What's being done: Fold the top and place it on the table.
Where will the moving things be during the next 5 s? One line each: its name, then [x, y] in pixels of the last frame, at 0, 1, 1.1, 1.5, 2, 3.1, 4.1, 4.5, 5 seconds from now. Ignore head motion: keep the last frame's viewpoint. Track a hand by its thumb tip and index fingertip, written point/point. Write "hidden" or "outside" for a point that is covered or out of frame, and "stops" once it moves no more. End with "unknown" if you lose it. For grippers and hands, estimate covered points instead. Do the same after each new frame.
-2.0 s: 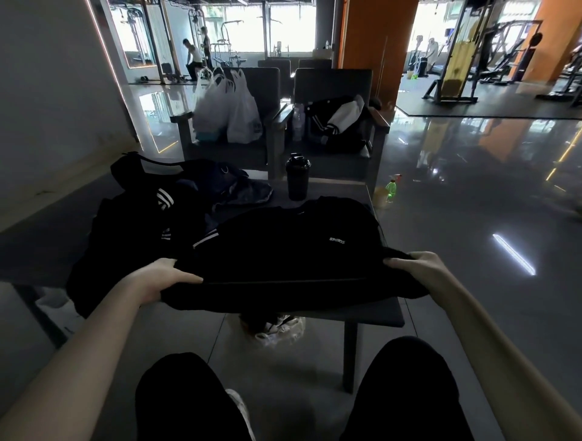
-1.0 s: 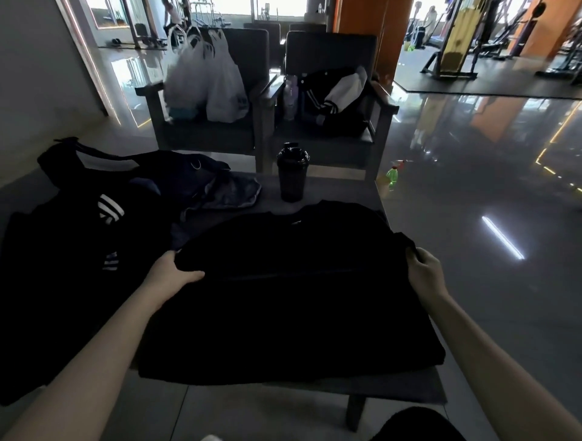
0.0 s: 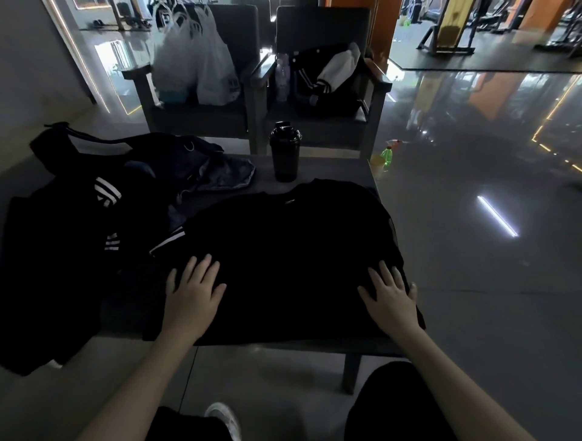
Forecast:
black T-shirt with white sleeve trim: [291, 271] [285, 277] [284, 276] [285, 278] [278, 276] [277, 279] [270, 283] [278, 279] [277, 280]
left hand: [222, 281]/[216, 259] [180, 303]/[171, 283] [211, 308]/[203, 286] [271, 270]/[265, 253] [337, 230]/[332, 216] [352, 231]/[334, 232] [319, 251]/[310, 239] [274, 254]/[270, 245] [189, 232]/[181, 227]
right hand: [361, 285]/[370, 264] [356, 304]/[367, 279] [356, 304]/[367, 279] [390, 269]/[397, 257] [403, 250]/[400, 256] [380, 254]/[373, 246] [369, 281]/[374, 257] [342, 272]/[345, 253] [255, 249]/[257, 233]

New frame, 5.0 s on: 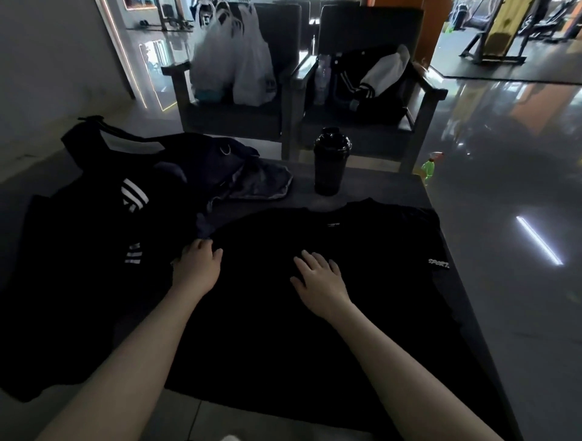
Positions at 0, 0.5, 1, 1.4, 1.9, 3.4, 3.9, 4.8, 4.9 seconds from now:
black T-shirt with white sleeve trim: [314, 314] [307, 314] [310, 312] [320, 316] [312, 316] [324, 320] [326, 323] [333, 341] [333, 348]
left hand: [218, 247]/[210, 239] [206, 220]/[198, 228] [229, 223]/[238, 208] [240, 257]/[243, 256] [217, 262]/[199, 271] [263, 346]/[258, 307] [227, 379]/[241, 330] [172, 364]/[188, 351] [169, 359]/[182, 352]
right hand: [292, 275]/[295, 255] [292, 274]/[296, 252] [293, 275]/[296, 251] [290, 259]/[289, 257] [269, 227]/[271, 232] [301, 328]/[313, 292] [374, 425]/[381, 357] [520, 422]/[486, 405] [523, 419]/[494, 412]

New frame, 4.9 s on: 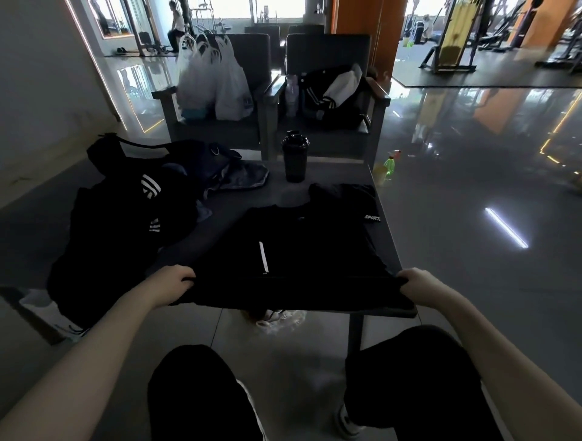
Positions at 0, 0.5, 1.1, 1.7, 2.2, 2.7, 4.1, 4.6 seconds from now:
black T-shirt with white sleeve trim: [296, 264] [292, 270] [296, 247] [295, 241] [302, 239] [303, 238] [293, 260] [316, 259]
left hand: [189, 282]/[197, 281] [201, 260]/[189, 269] [225, 211]/[219, 214] [224, 200]/[220, 199] [235, 191]/[223, 190] [273, 214]/[269, 199] [218, 265]/[198, 270] [269, 279]/[283, 271]
right hand: [408, 288]/[395, 290] [403, 262]/[396, 265] [389, 221]/[384, 226] [391, 216]/[387, 224] [390, 219]/[390, 227] [364, 222]/[372, 213] [318, 267]/[327, 248] [321, 266]/[325, 249]

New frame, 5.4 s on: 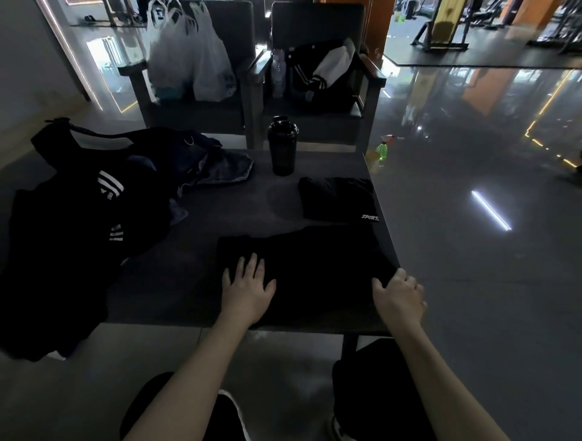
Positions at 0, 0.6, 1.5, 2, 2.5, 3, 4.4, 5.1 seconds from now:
black T-shirt with white sleeve trim: [305, 277] [286, 276] [283, 270] [278, 273] [283, 269] [280, 283] [283, 256] [287, 260]
left hand: [273, 278]/[260, 257] [274, 277]/[260, 257] [272, 274]/[256, 261] [253, 292]/[244, 269] [240, 280]/[231, 268] [270, 288]/[272, 253] [245, 245]/[251, 246] [268, 239]/[260, 214]
right hand: [378, 277]/[403, 270] [331, 300]/[318, 288] [297, 280]/[298, 258] [274, 318]/[280, 292] [290, 354]/[293, 331] [321, 336]/[318, 319] [326, 241]/[325, 249] [320, 243]/[327, 216]

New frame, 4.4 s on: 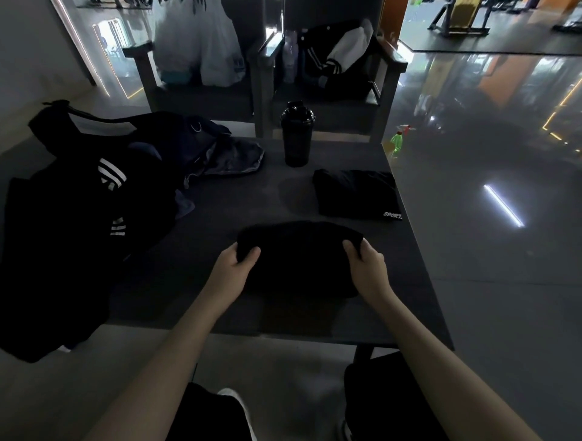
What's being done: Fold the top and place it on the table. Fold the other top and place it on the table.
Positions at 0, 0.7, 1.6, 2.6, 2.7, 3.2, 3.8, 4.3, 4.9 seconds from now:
black T-shirt with white sleeve trim: [300, 258] [304, 263] [299, 267] [351, 218] [358, 204] [362, 187] [357, 195] [357, 190] [357, 190]
left hand: [258, 245]/[264, 246] [282, 238]/[274, 209] [287, 255]/[263, 236] [318, 198]/[312, 195] [326, 184]/[322, 181] [340, 165]/[327, 144] [346, 178]/[337, 168] [277, 205]/[272, 193] [133, 235]/[91, 228]
right hand: [346, 241]/[344, 250] [339, 243]/[348, 214] [325, 247]/[352, 236] [381, 193]/[386, 195] [388, 180]/[392, 183] [385, 169]/[406, 158] [369, 178]/[373, 169] [326, 202]/[324, 185] [242, 269]/[244, 246]

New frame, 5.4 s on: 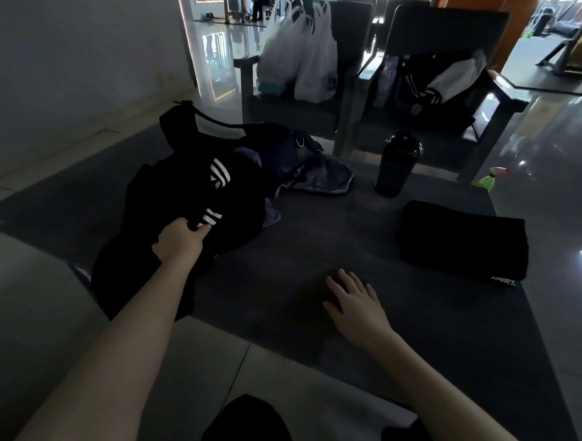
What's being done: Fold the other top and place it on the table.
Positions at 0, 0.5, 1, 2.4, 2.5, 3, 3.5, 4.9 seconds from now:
black long-sleeve top with three white stripes: [164, 232] [166, 241] [232, 277] [279, 300] [273, 297] [257, 293] [284, 321] hidden
left hand: [206, 222]/[192, 230] [261, 229]/[255, 246] [324, 286]/[321, 286] [346, 290]/[356, 285] [326, 285]/[341, 276] [265, 272]/[279, 262] [251, 236]/[254, 234] [460, 432]/[392, 392]
right hand: [324, 298]/[327, 272] [330, 281]/[327, 281] [378, 283]/[374, 289] [407, 289]/[389, 279] [386, 277]/[375, 252] [341, 257]/[328, 247] [383, 250]/[385, 262] outside

